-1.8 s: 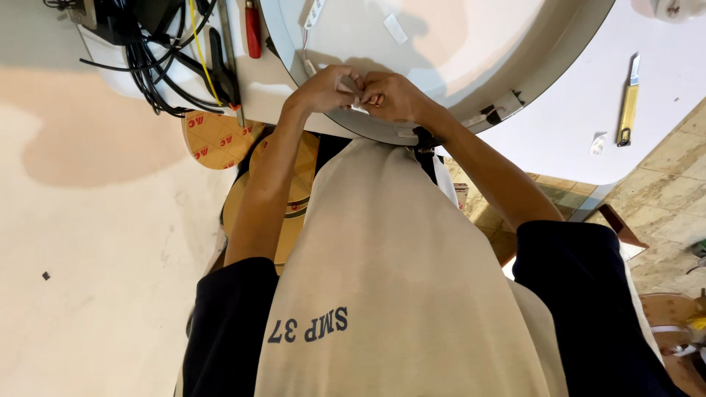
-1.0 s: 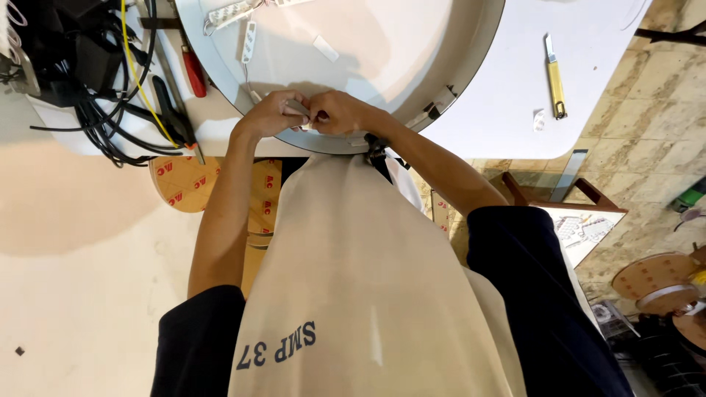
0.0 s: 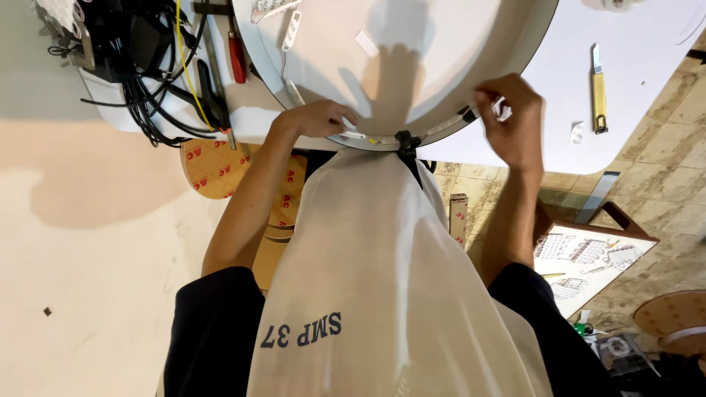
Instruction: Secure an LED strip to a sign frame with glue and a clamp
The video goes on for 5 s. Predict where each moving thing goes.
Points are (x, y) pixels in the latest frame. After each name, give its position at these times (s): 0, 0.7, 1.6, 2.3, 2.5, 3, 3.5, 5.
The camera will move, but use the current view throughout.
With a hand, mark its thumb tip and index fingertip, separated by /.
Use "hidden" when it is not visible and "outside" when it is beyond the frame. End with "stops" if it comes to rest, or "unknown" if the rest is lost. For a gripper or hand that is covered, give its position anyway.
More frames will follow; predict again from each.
white adhesive backing paper: (500, 108) (509, 119) stops
left hand: (344, 129)/(354, 127) (348, 137)/(349, 132) (352, 139)/(351, 131) (357, 144)/(356, 140) (359, 142)/(356, 139) (356, 141)/(355, 137) stops
right hand: (478, 94)/(474, 91) (360, 134)/(356, 130) (367, 146)/(369, 143) (370, 150)/(369, 147) (371, 149)/(370, 146) (372, 148)/(372, 146) (365, 145)/(363, 135) (380, 147)/(377, 146)

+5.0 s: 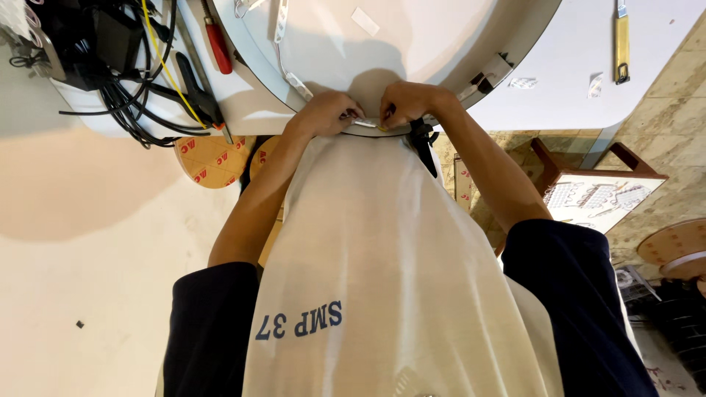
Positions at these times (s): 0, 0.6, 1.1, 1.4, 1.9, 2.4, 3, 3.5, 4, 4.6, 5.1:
left hand: (356, 123)/(360, 119) (353, 122)/(364, 122) (357, 124)/(362, 120) (354, 124)/(362, 121) (353, 123)/(356, 118) (360, 128)/(356, 113) (341, 138)/(343, 127) stops
right hand: (385, 129)/(382, 127) (386, 130)/(384, 128) (385, 134)/(384, 129) (382, 132)/(385, 130) (375, 116)/(371, 113) (372, 132)/(366, 123) stops

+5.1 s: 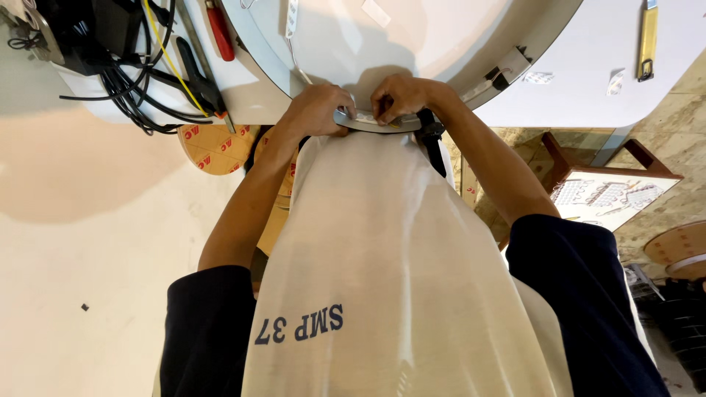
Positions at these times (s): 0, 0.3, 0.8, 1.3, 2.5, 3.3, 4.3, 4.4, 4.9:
round gray sign frame: (400, 36) (400, 36) (400, 36) (400, 36) (400, 36) (400, 36) (400, 36) (400, 36) outside
black spring clamp with orange tips: (431, 137) (431, 137) (431, 137) (431, 137) (431, 137) (425, 145) (581, 71) (579, 55) (554, 97)
left hand: (345, 132)/(348, 121) (346, 131)/(349, 123) (357, 120)/(357, 115) (363, 121)/(358, 125) (361, 113)/(358, 121) (362, 114)/(358, 120) (357, 142)/(350, 129) (342, 137)/(337, 127) (326, 114)/(288, 106)
right hand: (378, 126)/(374, 116) (379, 127)/(375, 117) (377, 126)/(374, 120) (377, 140)/(389, 122) (454, 94)/(428, 75) (425, 179)/(419, 123) (557, 43)/(636, 3) (563, 20)/outside (593, 8)/outside

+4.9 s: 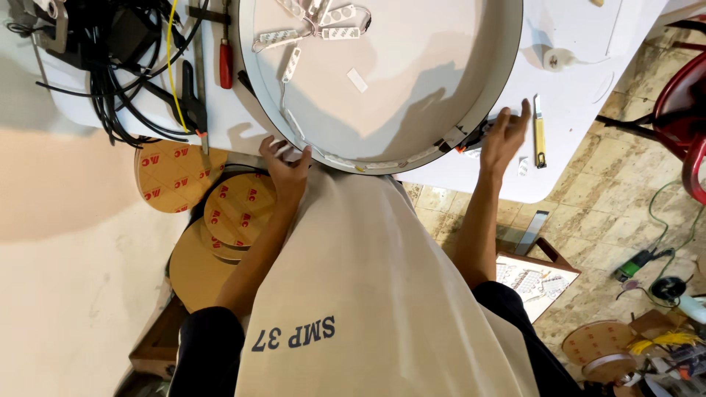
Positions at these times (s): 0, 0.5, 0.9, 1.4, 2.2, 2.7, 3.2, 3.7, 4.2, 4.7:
round gray sign frame: (379, 61) (354, 51) (345, 48) (353, 51) (381, 47) (382, 46) (382, 51) (387, 62) stops
small black lighter: (245, 82) (245, 82) (245, 82) (245, 82) (245, 82) (245, 82) (245, 82) (240, 46) (235, 56) (229, 54)
left hand: (309, 149)/(277, 136) (254, 106)/(229, 91) (306, 160)/(274, 151) (347, 120)/(315, 95) (349, 97)/(301, 78) (332, 96)/(297, 61) (312, 86)/(301, 63) (245, 41)/(233, 19) (245, 35)/(243, 29) (246, 38)/(244, 43)
right hand: (504, 111)/(524, 99) (427, 142)/(451, 121) (458, 103)/(480, 75) (389, 63)/(392, 11) (347, 109)/(340, 54) (335, 110)/(340, 57) (328, 112)/(342, 62) (287, 58)/(272, 38) (265, 45)/(251, 27) (270, 48)/(250, 31)

